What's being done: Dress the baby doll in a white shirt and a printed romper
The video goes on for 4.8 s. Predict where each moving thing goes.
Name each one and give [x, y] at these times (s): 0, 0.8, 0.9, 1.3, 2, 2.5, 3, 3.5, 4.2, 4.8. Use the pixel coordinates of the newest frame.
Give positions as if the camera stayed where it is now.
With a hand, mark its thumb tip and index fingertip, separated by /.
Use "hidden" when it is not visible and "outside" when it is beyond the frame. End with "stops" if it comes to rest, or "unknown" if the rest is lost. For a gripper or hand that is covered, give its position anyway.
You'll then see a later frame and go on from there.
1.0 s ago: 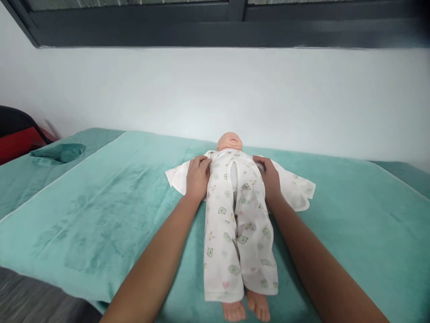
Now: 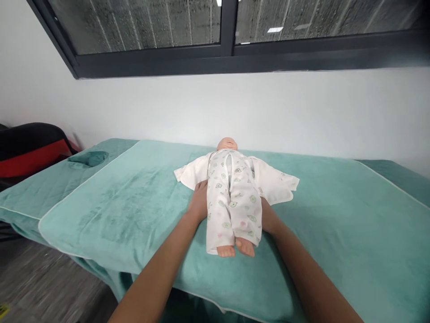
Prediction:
printed baby pants: [232, 199] [230, 204] [230, 203] [224, 204] [224, 205] [225, 209] [222, 211] [228, 212] [228, 213] [223, 215]
right hand: [239, 210]/[239, 206] [245, 267]/[237, 250] [237, 263]/[228, 250] [231, 258]/[226, 258] [253, 255]/[251, 246] [263, 271]/[261, 271] [261, 285]/[254, 282] [254, 212]/[250, 211] [260, 217]/[256, 219] [279, 193]/[289, 193]

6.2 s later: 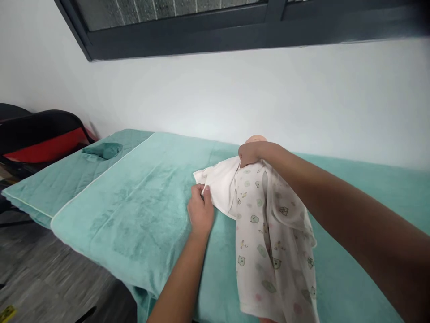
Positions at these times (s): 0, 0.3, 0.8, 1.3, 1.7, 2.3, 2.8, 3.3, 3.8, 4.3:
white printed baby shirt: [250, 179] [253, 181] [260, 186] [262, 178] [268, 182] [268, 181] [268, 178] [268, 182] stops
left hand: [206, 188]/[205, 190] [210, 190]/[209, 189] [234, 198]/[236, 195] [246, 204]/[252, 203] [264, 215]/[271, 218] [258, 150]/[261, 153] [265, 145]/[267, 150] [266, 149]/[267, 153] [267, 146]/[264, 154] [263, 148]/[264, 152]
right hand: [239, 165]/[243, 160] [243, 159]/[244, 159] [234, 170]/[228, 173] [274, 158]/[265, 156] [282, 158]/[287, 160] [277, 153]/[276, 157] [273, 147]/[271, 149] [272, 150]/[270, 150] [268, 153]/[261, 153] [267, 154]/[261, 154]

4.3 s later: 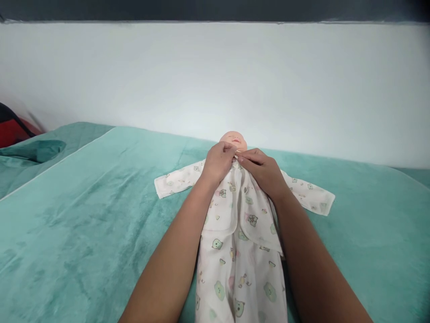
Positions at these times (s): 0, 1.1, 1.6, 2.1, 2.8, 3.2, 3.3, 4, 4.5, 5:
left hand: [236, 150]/[237, 155] [232, 154]/[235, 153] [231, 155]/[237, 153] [233, 156]/[239, 153] [235, 167]/[236, 171] [240, 167]/[241, 174] [241, 167]/[241, 173] [245, 172]/[241, 169] [237, 175]/[237, 175] [241, 191]/[236, 198]
right hand: [240, 159]/[234, 158] [242, 161]/[239, 163] [243, 160]/[240, 161] [245, 159]/[239, 158] [245, 168]/[246, 175] [246, 174]/[244, 170] [246, 174]/[245, 169] [239, 180]/[239, 170] [244, 179]/[248, 188] [242, 196]/[251, 209]

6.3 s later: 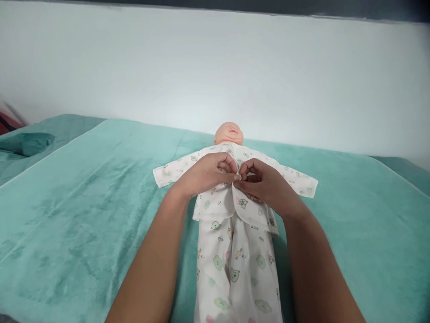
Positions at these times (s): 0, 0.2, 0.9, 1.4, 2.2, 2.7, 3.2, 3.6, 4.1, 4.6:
white printed baby shirt: [234, 187] [235, 186] [235, 184] [233, 184] [234, 184] [233, 183] [233, 184] [231, 185] [234, 184] [238, 196]
left hand: [243, 178]/[236, 176] [242, 175]/[236, 170] [236, 169]/[234, 179] [224, 160]/[236, 158] [220, 158]/[233, 151] [223, 158]/[233, 144] [221, 159]/[232, 152] [172, 177]/[169, 161] [158, 190]/[165, 168] [194, 281]/[203, 259]
right hand: [234, 182]/[243, 179] [237, 178]/[243, 176] [255, 162]/[256, 163] [245, 166]/[238, 158] [239, 167]/[237, 150] [237, 162]/[232, 152] [238, 158]/[234, 146] [254, 233]/[261, 195] [291, 194]/[297, 182] outside/[292, 283]

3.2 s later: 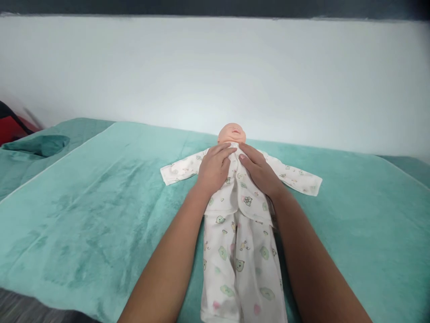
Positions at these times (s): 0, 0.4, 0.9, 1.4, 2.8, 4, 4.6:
white printed baby shirt: [236, 181] [234, 182] [237, 182] [241, 192] [241, 192] [239, 176] [238, 173]
left hand: [225, 158]/[235, 152] [178, 176]/[175, 160] [165, 188]/[171, 167] [200, 270]/[208, 251] outside [208, 188]/[205, 177] [187, 174]/[176, 156]
right hand: [241, 157]/[236, 146] [256, 228]/[263, 193] [294, 192]/[300, 181] [296, 314]/[293, 275] outside [271, 195]/[260, 192] [277, 182]/[280, 172]

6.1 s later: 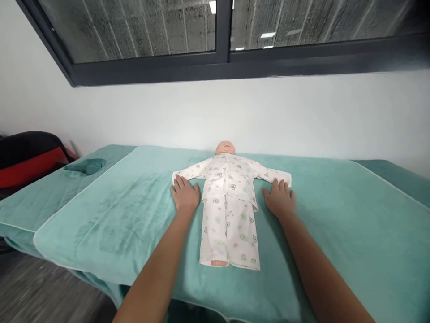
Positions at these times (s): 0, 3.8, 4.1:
crumpled white garment: hidden [322, 203] [310, 211]
right hand: [266, 189]/[276, 180] [317, 200]/[316, 186] [317, 211]/[310, 197]

